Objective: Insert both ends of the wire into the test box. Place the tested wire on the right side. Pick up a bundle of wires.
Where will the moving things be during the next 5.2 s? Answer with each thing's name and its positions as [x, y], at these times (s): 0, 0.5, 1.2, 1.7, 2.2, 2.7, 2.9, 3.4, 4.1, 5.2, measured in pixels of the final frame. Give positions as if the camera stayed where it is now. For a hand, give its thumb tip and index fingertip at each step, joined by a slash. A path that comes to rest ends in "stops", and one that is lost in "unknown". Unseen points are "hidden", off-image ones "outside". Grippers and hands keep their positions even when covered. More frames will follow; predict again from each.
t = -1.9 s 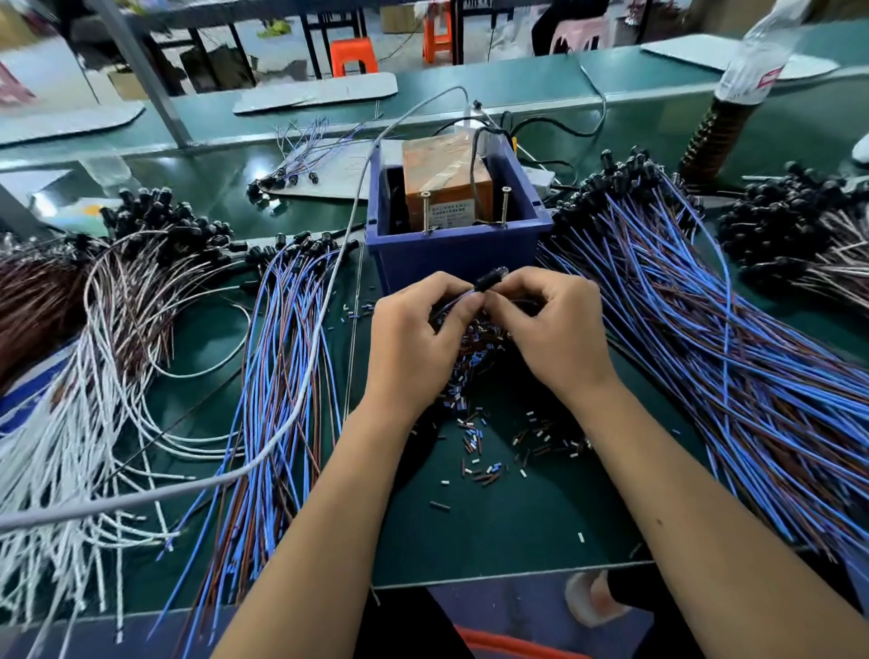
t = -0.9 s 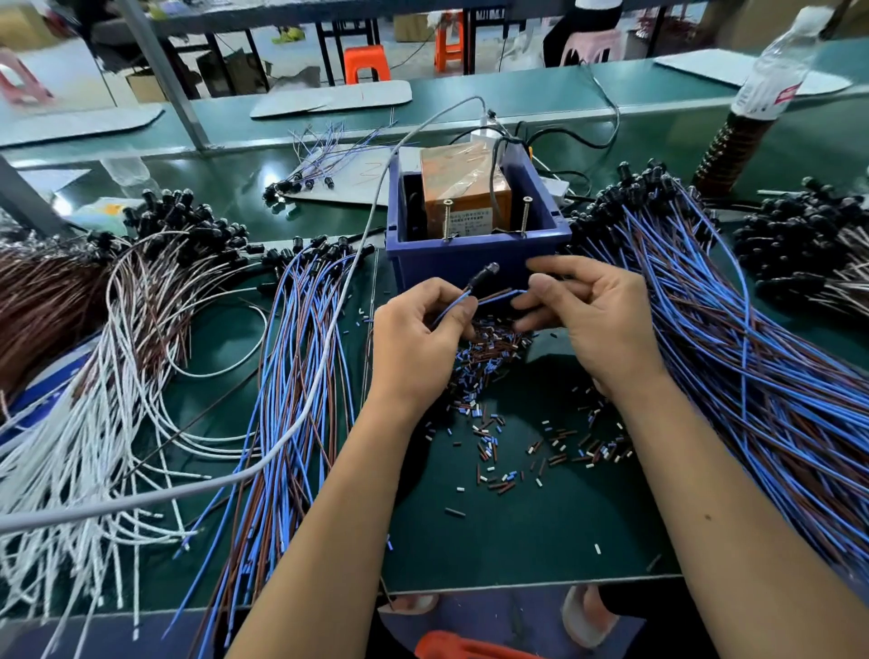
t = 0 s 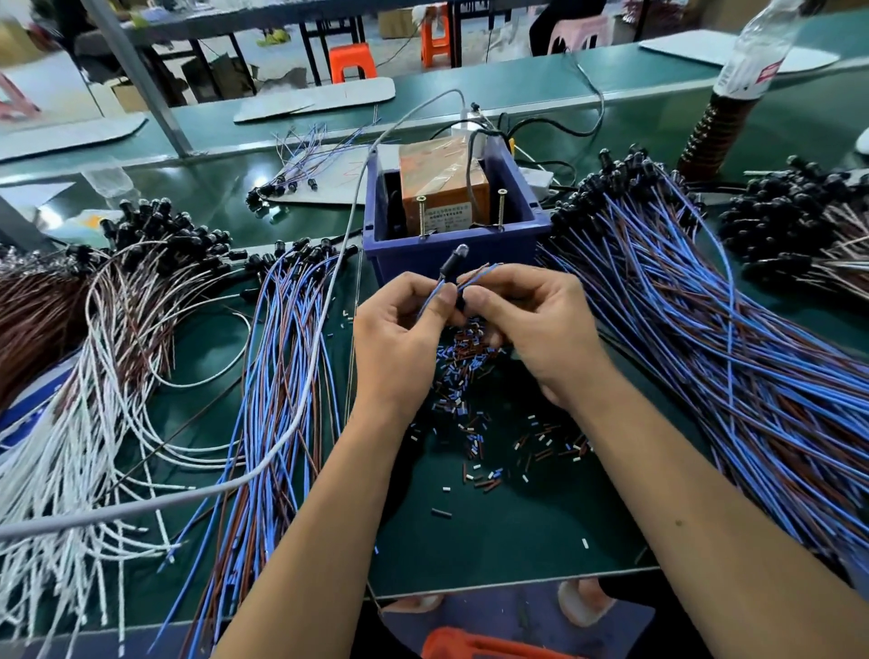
blue and brown wire with black indicator lamp: [447, 270] [362, 270] [385, 263] [378, 263] [502, 204] [618, 138] [645, 89] [696, 233] hidden hidden
left hand: [448, 288]/[453, 306] [375, 260]/[379, 252] [400, 254]/[416, 248] [393, 258]/[400, 244] [522, 206]/[562, 203] [636, 138]/[701, 152] [642, 99]/[652, 154] [669, 185]/[663, 221] [271, 337]/[276, 346] [213, 168]/[229, 168]
right hand: [467, 295]/[464, 289] [513, 258]/[512, 261] [531, 232]/[520, 216] [531, 240]/[527, 219] [623, 252]/[626, 220] [708, 254]/[696, 233] [768, 232]/[752, 256] [746, 291]/[762, 283] [323, 373]/[339, 377] [296, 276]/[284, 302]

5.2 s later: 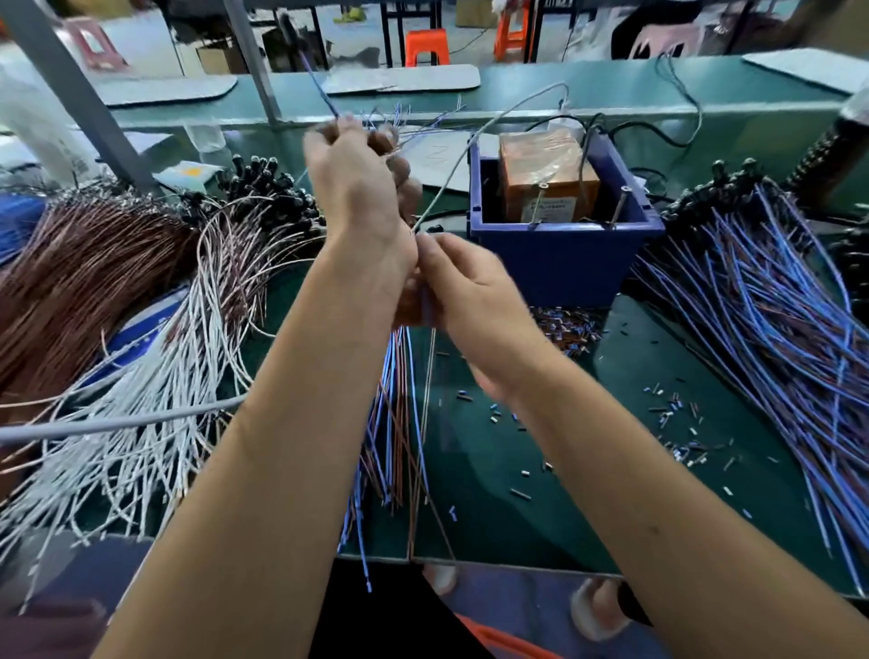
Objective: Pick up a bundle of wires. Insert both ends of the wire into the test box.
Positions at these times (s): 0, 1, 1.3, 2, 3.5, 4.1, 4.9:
blue and brown wire with black indicator lamp: [326, 101] [567, 268] [579, 278] [570, 269] [453, 233] [500, 219] [484, 222]
left hand: [350, 132]/[366, 133] [557, 272]/[534, 297] [567, 285]/[559, 292] [563, 291]/[561, 304] [483, 241]/[485, 240] [507, 234]/[510, 232] [499, 243]/[503, 242]
right hand: [415, 245]/[400, 268] [597, 274]/[597, 283] [581, 286]/[580, 294] [592, 283]/[602, 314] [657, 234]/[647, 234] [633, 219]/[619, 222] [636, 228]/[624, 228]

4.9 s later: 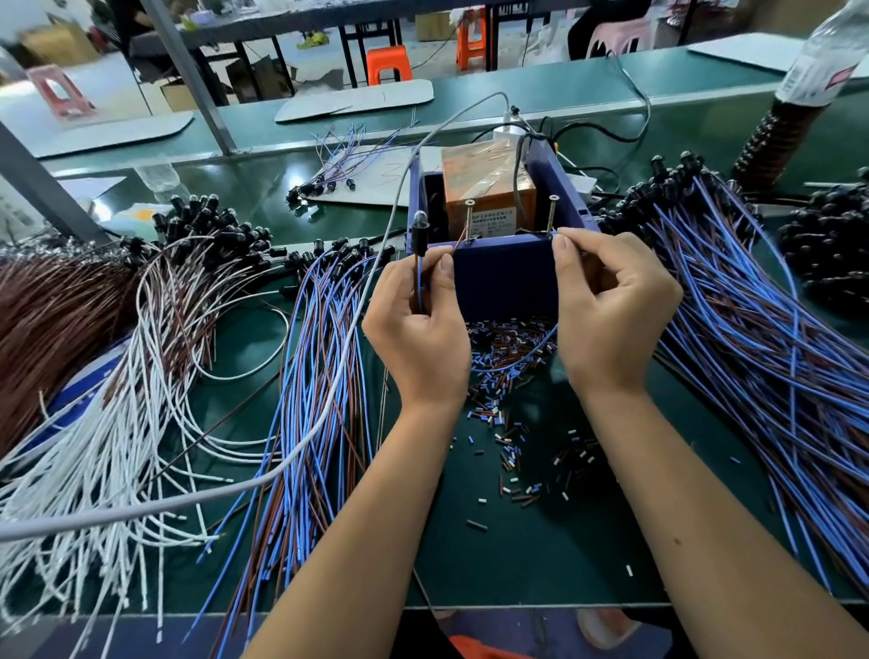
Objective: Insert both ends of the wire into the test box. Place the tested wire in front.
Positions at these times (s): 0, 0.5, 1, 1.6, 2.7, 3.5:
blue and brown wire with black indicator lamp: [420, 245] [422, 246] [424, 244] [423, 245] [404, 243] [397, 241]

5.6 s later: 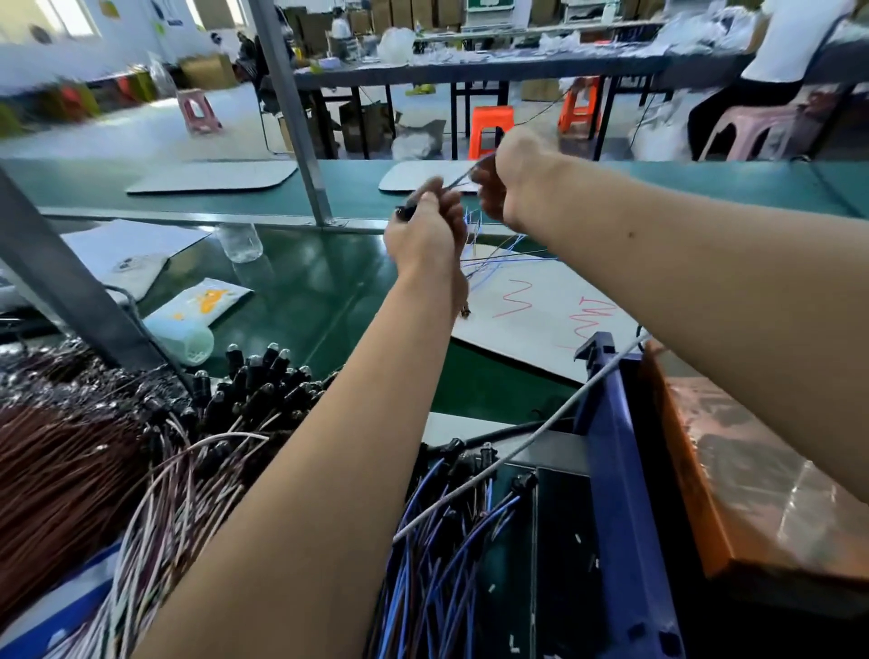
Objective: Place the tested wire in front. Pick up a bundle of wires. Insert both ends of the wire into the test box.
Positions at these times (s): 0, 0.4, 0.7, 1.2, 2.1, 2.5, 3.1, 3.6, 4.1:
blue and brown wire with black indicator lamp: hidden hidden hidden hidden [552, 540] outside hidden outside outside

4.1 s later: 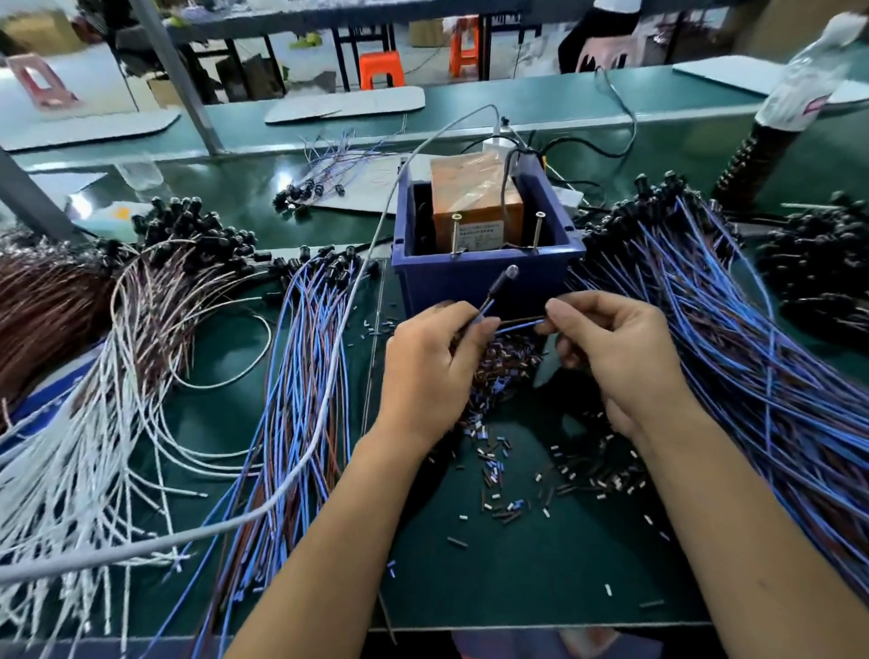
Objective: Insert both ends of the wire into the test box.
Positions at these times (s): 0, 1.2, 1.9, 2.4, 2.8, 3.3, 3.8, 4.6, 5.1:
blue and brown wire with black indicator lamp: [494, 291] [431, 266] [384, 271] [355, 274] [369, 269] [376, 272] [374, 262] [374, 253] [383, 253]
left hand: [487, 311]/[469, 343] [440, 282]/[447, 316] [404, 277]/[411, 261] [374, 274]/[384, 256] [386, 278]/[409, 279] [392, 282]/[415, 280] [409, 280]/[425, 288] [390, 255]/[403, 242] [400, 252]/[411, 244]
right hand: [548, 305]/[548, 308] [518, 312]/[518, 310] [570, 268]/[559, 269] [569, 260]/[559, 239] [569, 261]/[559, 240] [568, 262]/[556, 243] [568, 261]/[555, 242] [559, 264]/[548, 240] [559, 268]/[546, 242]

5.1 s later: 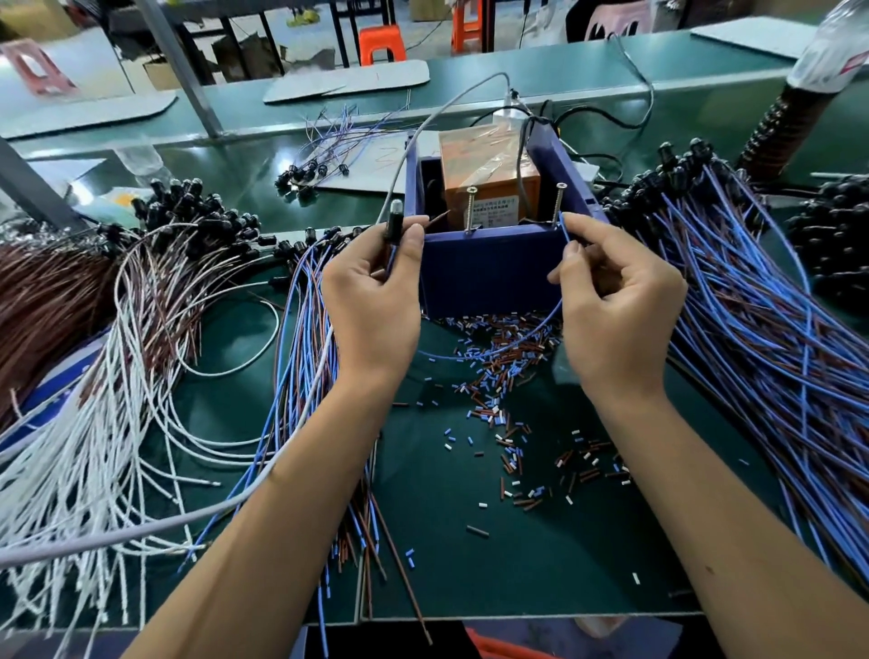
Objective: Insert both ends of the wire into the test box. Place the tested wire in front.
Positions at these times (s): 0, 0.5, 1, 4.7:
blue and brown wire with black indicator lamp: [394, 232] [416, 243] [416, 247] hidden
left hand: [412, 231]/[423, 223] [432, 242]/[445, 231] [434, 246]/[448, 234] unknown

